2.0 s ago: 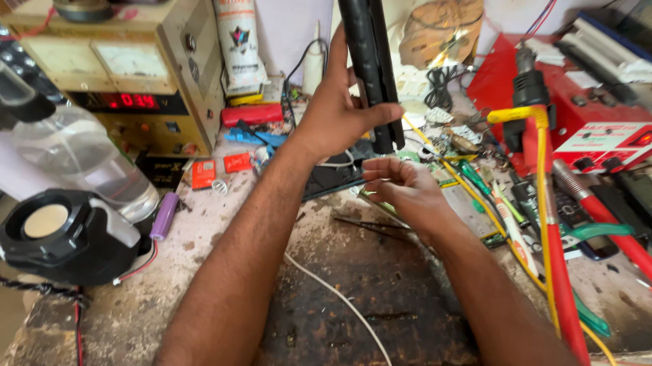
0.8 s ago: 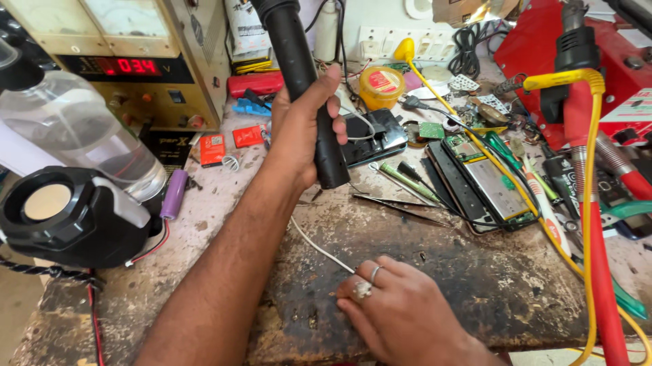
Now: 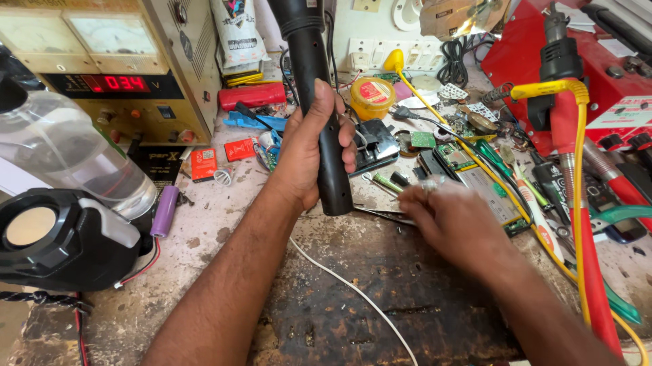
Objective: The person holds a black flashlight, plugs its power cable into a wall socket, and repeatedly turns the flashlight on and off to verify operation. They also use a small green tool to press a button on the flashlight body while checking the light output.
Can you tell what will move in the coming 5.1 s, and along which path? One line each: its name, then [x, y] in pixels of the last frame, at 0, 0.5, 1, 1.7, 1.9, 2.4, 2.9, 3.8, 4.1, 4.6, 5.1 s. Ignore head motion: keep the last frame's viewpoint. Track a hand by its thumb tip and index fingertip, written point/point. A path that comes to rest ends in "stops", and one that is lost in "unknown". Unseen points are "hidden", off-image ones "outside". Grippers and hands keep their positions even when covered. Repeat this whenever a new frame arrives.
black flashlight: [316, 91] [338, 81] [344, 79] [331, 95] [324, 92] [314, 83] [332, 97] [327, 94] [331, 94] [329, 87] [342, 90]
green-handled screwdriver: [491, 160] [491, 160] [491, 160] [491, 160] [491, 160] [491, 160] [491, 160] hidden hidden hidden [480, 140]
left hand: [320, 85]/[340, 112] [319, 98]/[361, 128] [337, 101]/[372, 130] [365, 111]/[366, 132] [357, 103]/[355, 122] [354, 105]/[345, 112] [359, 112]/[355, 130] [353, 105]/[349, 126] [358, 107]/[356, 133] [341, 99]/[356, 125] [344, 103]/[365, 133]
right hand: [404, 205]/[405, 201] [395, 183]/[401, 179] [367, 144]/[373, 141] [392, 130]/[382, 131] [441, 147]/[441, 142] [496, 150]/[493, 138] [418, 163]/[423, 155] [484, 133]/[473, 130] [499, 152]/[492, 138] [498, 145]/[492, 126] [497, 150]/[482, 123]

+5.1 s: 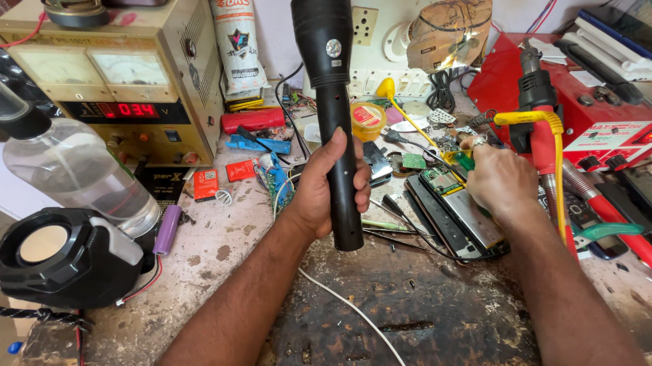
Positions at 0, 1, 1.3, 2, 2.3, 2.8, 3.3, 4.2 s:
black flashlight: [334, 117] [342, 115] [342, 118] [336, 125] [337, 132] [339, 133] stops
green-handled screwdriver: [467, 161] [449, 135] [438, 144] [404, 155] [398, 157] [403, 149] [400, 149] [397, 148]
tiny screw: [347, 175] [354, 161] [354, 163] hidden hidden hidden hidden hidden
left hand: [336, 129]/[356, 155] [341, 122]/[361, 150] [341, 122]/[362, 151] [338, 127]/[355, 154] [338, 131]/[355, 157] [340, 133]/[356, 159] [349, 135]/[356, 161] [356, 139]/[358, 162]
right hand: [480, 170]/[465, 146] [436, 140]/[504, 115] [421, 149]/[491, 125] [405, 165]/[427, 112] [399, 170]/[413, 113] [394, 164]/[412, 105] [385, 161]/[402, 107] [386, 165]/[403, 100]

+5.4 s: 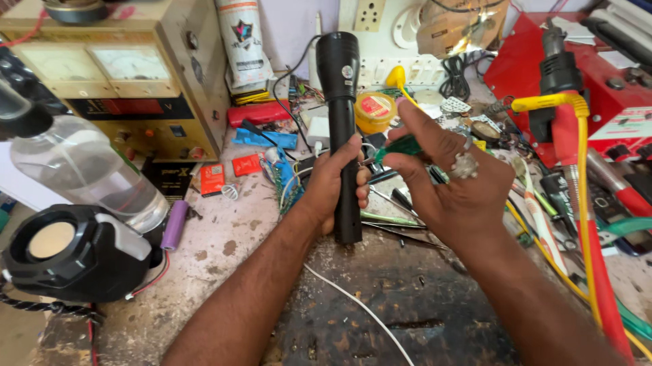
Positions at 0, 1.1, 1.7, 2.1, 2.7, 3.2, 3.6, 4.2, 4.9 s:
black flashlight: [342, 135] [343, 136] [346, 136] [344, 139] [341, 141] [313, 113] [324, 103] [328, 117] [328, 132]
green-handled screwdriver: [397, 148] [390, 154] [391, 152] [387, 155] [389, 157] [521, 145] [522, 159] [523, 180] [523, 180]
left hand: [357, 137]/[359, 159] [356, 144]/[372, 155] [359, 138]/[366, 161] [355, 140]/[365, 164] [354, 145]/[371, 162] [302, 124]/[345, 147] [309, 116]/[353, 134] [304, 102]/[335, 99] [362, 113]/[361, 113]
right hand: [388, 156]/[406, 103] [377, 172]/[403, 129] [375, 172]/[406, 129] [370, 174]/[408, 133] [368, 180]/[412, 135] [528, 173]/[500, 135] [502, 179]/[498, 177] [354, 212]/[346, 180] [333, 229]/[347, 222]

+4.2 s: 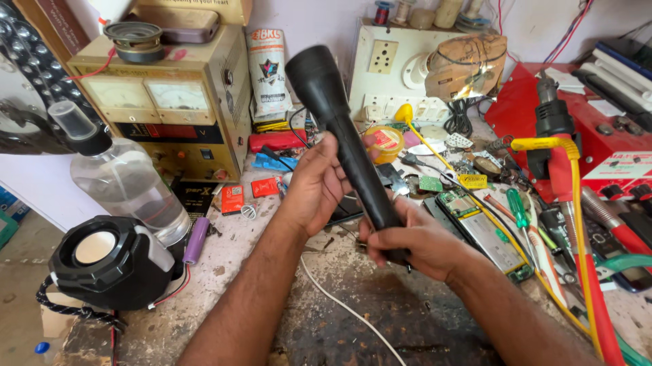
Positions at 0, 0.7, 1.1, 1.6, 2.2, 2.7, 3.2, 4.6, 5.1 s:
black flashlight: [348, 150] [348, 163] [350, 171] [356, 207] [353, 208] [352, 208] [348, 205] [378, 170] [364, 179]
left hand: [330, 137]/[355, 135] [381, 149]/[378, 149] [332, 130]/[360, 150] [354, 149]/[368, 183] [349, 142]/[366, 180] [350, 144]/[363, 185] [347, 137]/[360, 179] [422, 195]/[406, 196] [382, 151]/[381, 159]
right hand: [369, 235]/[361, 206] [349, 250]/[360, 245] [342, 246]/[353, 248] [335, 257]/[332, 251] [329, 262]/[332, 259] [329, 262]/[325, 255] [329, 264]/[325, 257] [365, 253]/[372, 246] [361, 246]/[363, 230]

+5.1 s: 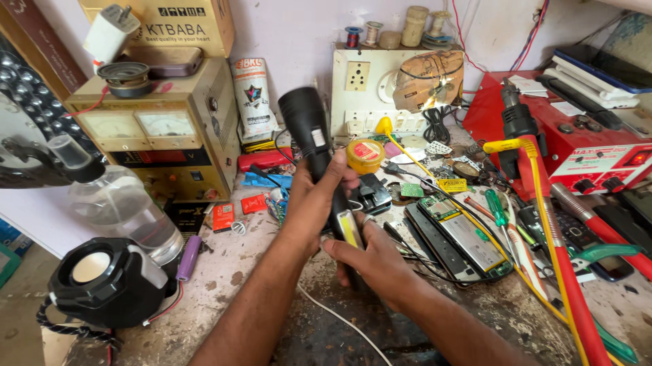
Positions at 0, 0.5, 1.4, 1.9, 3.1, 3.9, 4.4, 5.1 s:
black flashlight: [328, 183] [250, 217] [249, 218] [233, 217] [144, 191] [196, 164] [241, 133] [305, 52]
black power cable: [277, 138] [277, 138] [277, 138] [277, 138] [277, 138] [260, 133] [275, 135] [347, 149]
left hand: [340, 157]/[343, 164] [279, 218]/[229, 197] [276, 230]/[226, 207] [253, 230]/[225, 209] [94, 198]/[184, 166] [202, 168]/[213, 156] [239, 142]/[241, 130] [308, 28]/[306, 34]
right hand: [328, 244]/[333, 231] [343, 264]/[329, 239] [625, 268]/[640, 229] [438, 253]/[433, 227] [400, 147]/[400, 148] [266, 138]/[269, 136] [279, 125]/[282, 118] [353, 123]/[356, 129]

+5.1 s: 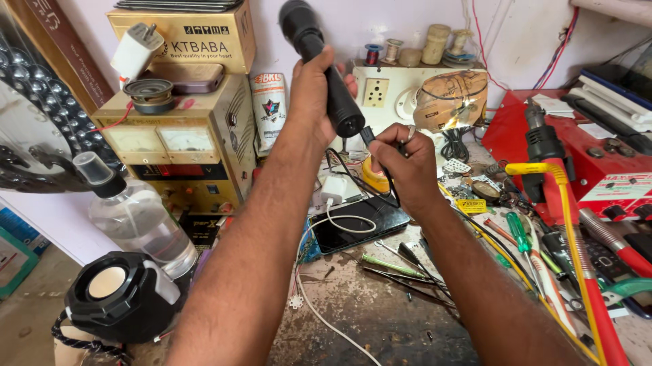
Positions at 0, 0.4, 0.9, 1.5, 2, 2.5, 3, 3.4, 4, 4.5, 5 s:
black flashlight: [324, 73] [317, 63] [320, 52] [327, 51] [337, 46] [312, 78] [295, 116] [292, 103] [280, 99] [276, 99] [267, 98]
black power cable: [372, 188] [356, 183] [356, 191] [351, 198] [351, 207] [363, 186] [325, 200] [323, 191] [321, 188] [325, 177] [326, 177]
left hand: [329, 49]/[326, 54] [337, 55]/[300, 47] [349, 47]/[290, 28] [357, 63]/[297, 34] [372, 65]/[352, 68] [330, 86]/[322, 98] [280, 115]/[311, 151] [274, 106]/[311, 120] [259, 96]/[302, 122] [265, 105]/[296, 128] [255, 99]/[289, 123]
right hand: [373, 148]/[376, 155] [364, 154]/[372, 161] [367, 148]/[372, 158] [363, 150]/[360, 156] [359, 156]/[356, 163] [378, 156]/[378, 144] [375, 116]/[371, 125] [371, 101]/[369, 116] [365, 99]/[362, 115] [366, 101]/[364, 116] [367, 115]/[364, 131]

